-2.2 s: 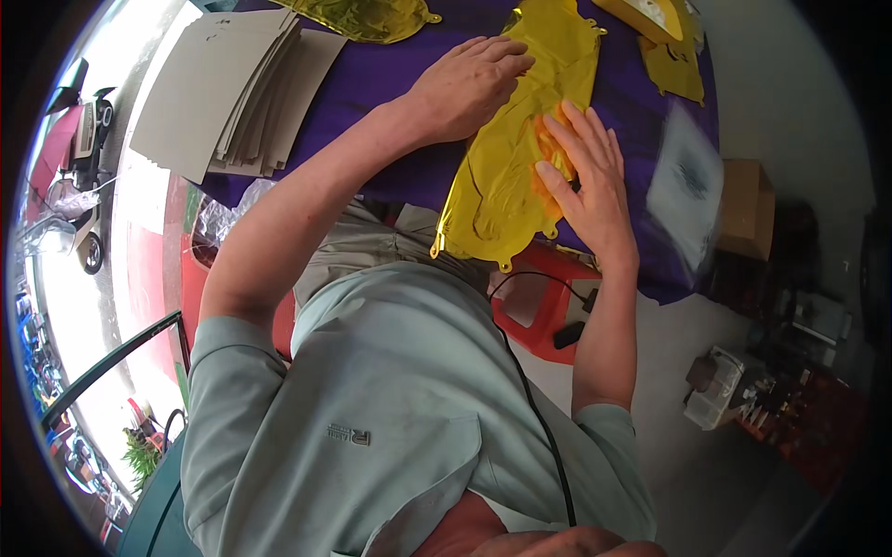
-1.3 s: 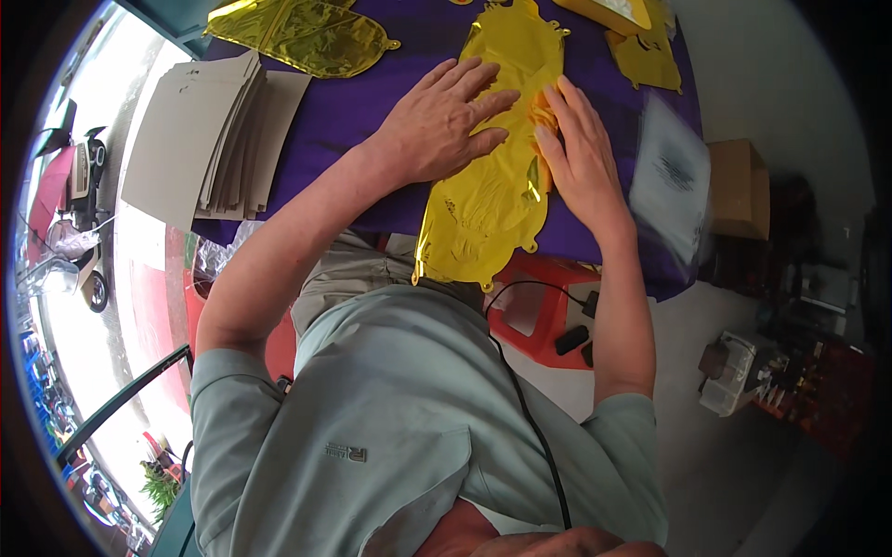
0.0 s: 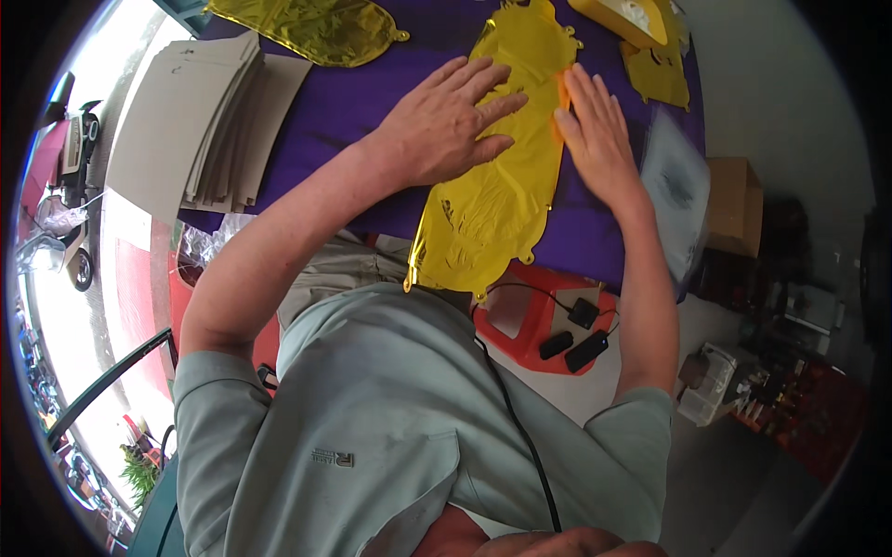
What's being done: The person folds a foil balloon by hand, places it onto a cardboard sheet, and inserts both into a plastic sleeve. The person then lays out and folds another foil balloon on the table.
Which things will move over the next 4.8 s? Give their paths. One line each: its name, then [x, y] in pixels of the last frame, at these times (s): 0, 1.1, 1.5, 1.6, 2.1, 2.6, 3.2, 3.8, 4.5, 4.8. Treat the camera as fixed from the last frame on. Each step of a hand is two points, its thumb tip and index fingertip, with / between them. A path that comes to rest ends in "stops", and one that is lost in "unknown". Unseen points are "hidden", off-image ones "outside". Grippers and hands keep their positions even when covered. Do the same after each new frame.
gold foil balloon: [505, 153] [502, 153] [498, 164] [497, 167] [493, 170] [494, 165] [508, 140] [510, 108] [515, 95] [517, 89]
left hand: [504, 138]/[520, 92] [446, 67]/[461, 41] [399, 221]/[445, 152] [404, 236]/[456, 159] [411, 233]/[465, 166] [422, 202]/[462, 174] [439, 170]/[451, 154] [434, 161]/[444, 130] [449, 123]/[443, 111] [461, 117]/[452, 92]
right hand: [559, 116]/[567, 73] [548, 217]/[549, 155] [522, 273]/[544, 185] [522, 267]/[538, 184] [522, 257]/[531, 177] [515, 250]/[529, 177] [529, 226]/[545, 172] [546, 182]/[549, 175] [546, 159]/[549, 153] [542, 155]/[555, 154]

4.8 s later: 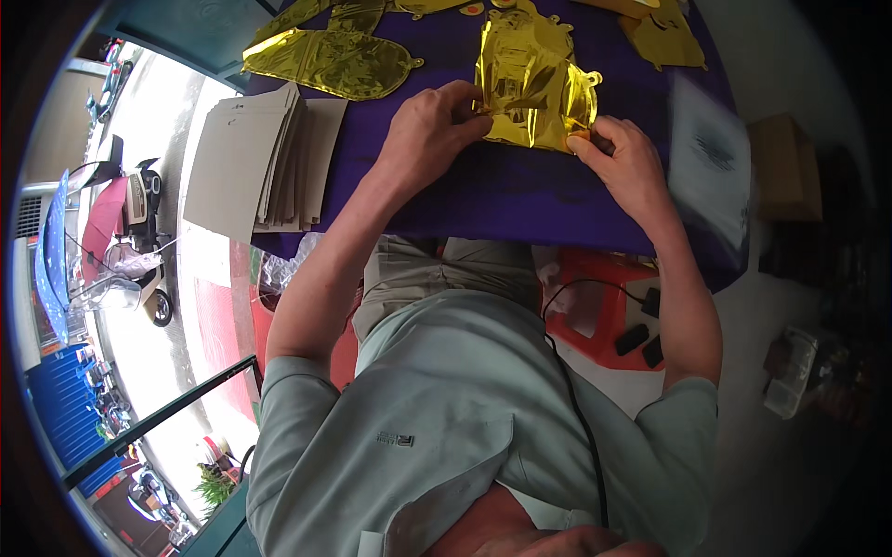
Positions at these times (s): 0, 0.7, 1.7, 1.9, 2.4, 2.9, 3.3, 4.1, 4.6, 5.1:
left hand: [488, 122]/[477, 102] [537, 190]/[536, 132] [558, 210]/[539, 143] [562, 213]/[549, 144] [558, 218]/[552, 146] [557, 217]/[552, 146] [557, 217]/[551, 146] [557, 217]/[552, 147] [553, 218]/[549, 145] [540, 229]/[542, 148]
right hand: [573, 143]/[587, 140] [572, 144]/[589, 137] [571, 141]/[592, 138] [570, 141]/[592, 137] [582, 132]/[599, 108] [582, 140]/[594, 140] [577, 146]/[591, 144] [575, 142]/[596, 148] [579, 143]/[593, 128] [545, 169]/[563, 112]

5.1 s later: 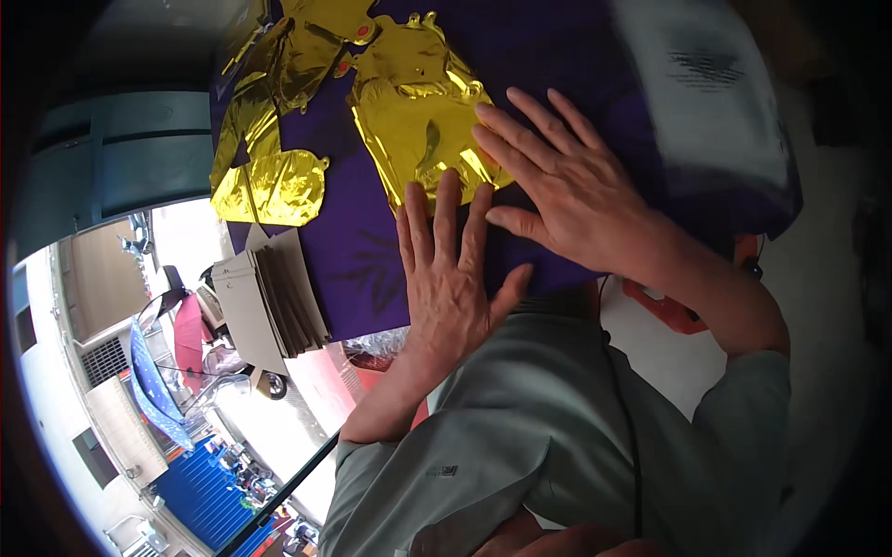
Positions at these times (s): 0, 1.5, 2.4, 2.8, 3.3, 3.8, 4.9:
left hand: [526, 267]/[482, 185] [534, 265]/[483, 180] [545, 242]/[490, 168] [550, 250]/[499, 173] [538, 251]/[487, 173] [527, 259]/[472, 178] [484, 194]/[438, 143]
right hand: [494, 209]/[485, 129] [513, 187]/[505, 103] [450, 158]/[417, 116] [411, 137]/[380, 114] [446, 11]/outside [503, 89]/[513, 67] [488, 29]/[513, 26]

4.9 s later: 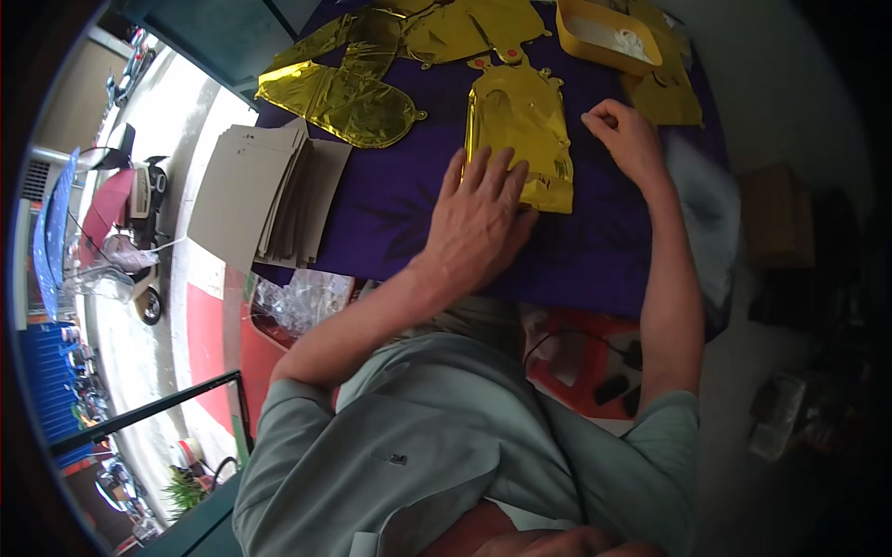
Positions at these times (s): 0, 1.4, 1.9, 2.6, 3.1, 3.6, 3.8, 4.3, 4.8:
left hand: [527, 215]/[524, 161] [472, 108]/[467, 89] [478, 112]/[474, 100] [484, 114]/[473, 106] [483, 114]/[476, 106] [485, 114]/[473, 87] [481, 119]/[472, 99] [486, 119]/[479, 102] [482, 117]/[476, 114]
right hand: [585, 114]/[596, 123] [553, 134]/[573, 128] [555, 128]/[568, 126] [560, 121]/[568, 118] [553, 135]/[557, 134] [556, 132]/[560, 131] stops

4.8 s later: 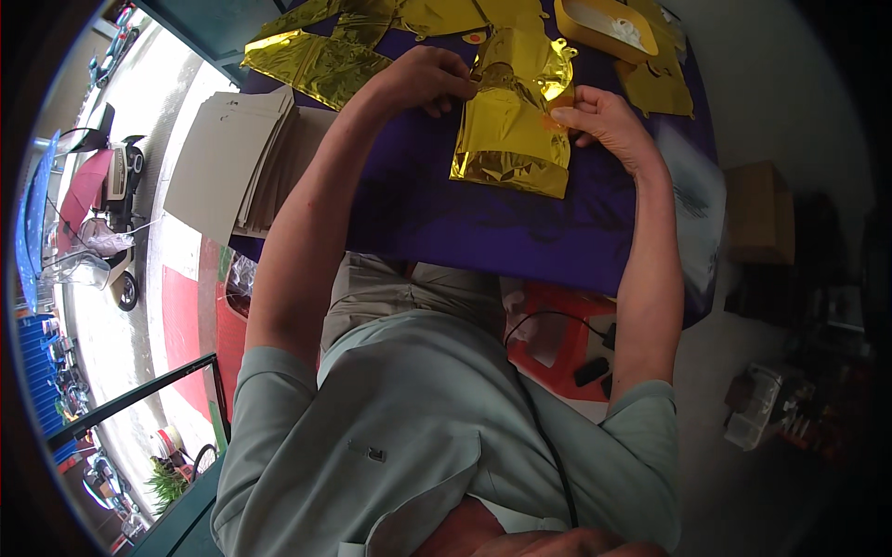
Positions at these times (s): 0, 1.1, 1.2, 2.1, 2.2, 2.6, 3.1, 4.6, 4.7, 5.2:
gold foil balloon: [514, 114] [515, 129] [514, 129] [514, 146] [515, 148] [515, 149] [534, 154] stops
left hand: [475, 91]/[468, 89] [472, 97]/[469, 82] [471, 98]/[468, 83] [451, 103]/[474, 106] [447, 97]/[472, 102] [472, 110]/[491, 112] [521, 154]/[529, 118] [529, 180]/[535, 127] [533, 184]/[539, 129] [537, 177]/[539, 122]
right hand: [555, 110]/[555, 107] [555, 119]/[558, 109] [554, 119]/[558, 111] [559, 119]/[546, 112] [560, 119]/[546, 112] [561, 118]/[546, 112] [557, 115]/[545, 108] [569, 109]/[578, 107] [575, 112]/[585, 111] [546, 120]/[539, 90]

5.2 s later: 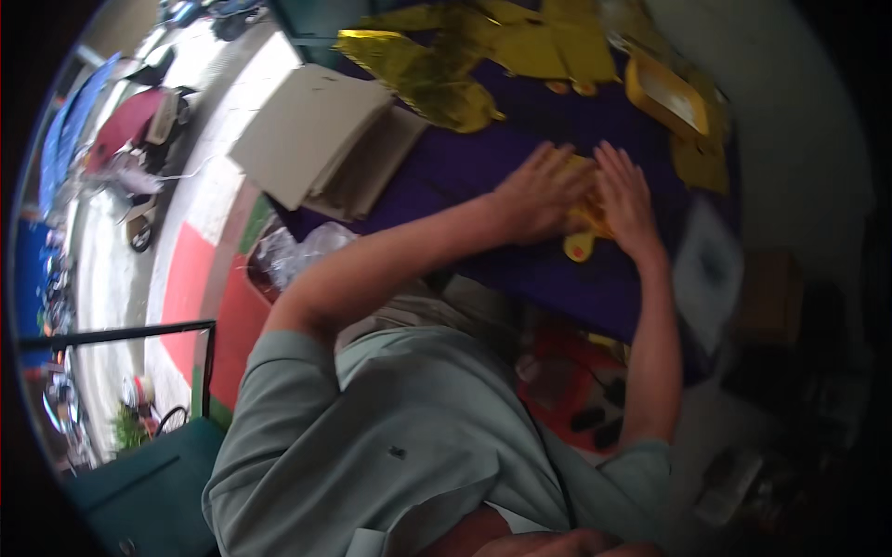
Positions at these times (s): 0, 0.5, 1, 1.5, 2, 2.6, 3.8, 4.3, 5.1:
gold foil balloon: [588, 202] [572, 192] [569, 193] [567, 193] [569, 193] [569, 195] [568, 197] [569, 197] [581, 195]
left hand: [584, 225]/[596, 176] [522, 169]/[537, 147] [523, 173]/[535, 157] [516, 171]/[530, 157] [528, 156]/[542, 143] [549, 153]/[543, 144] [541, 191]/[553, 170] [547, 225]/[567, 202] [545, 219]/[565, 199]

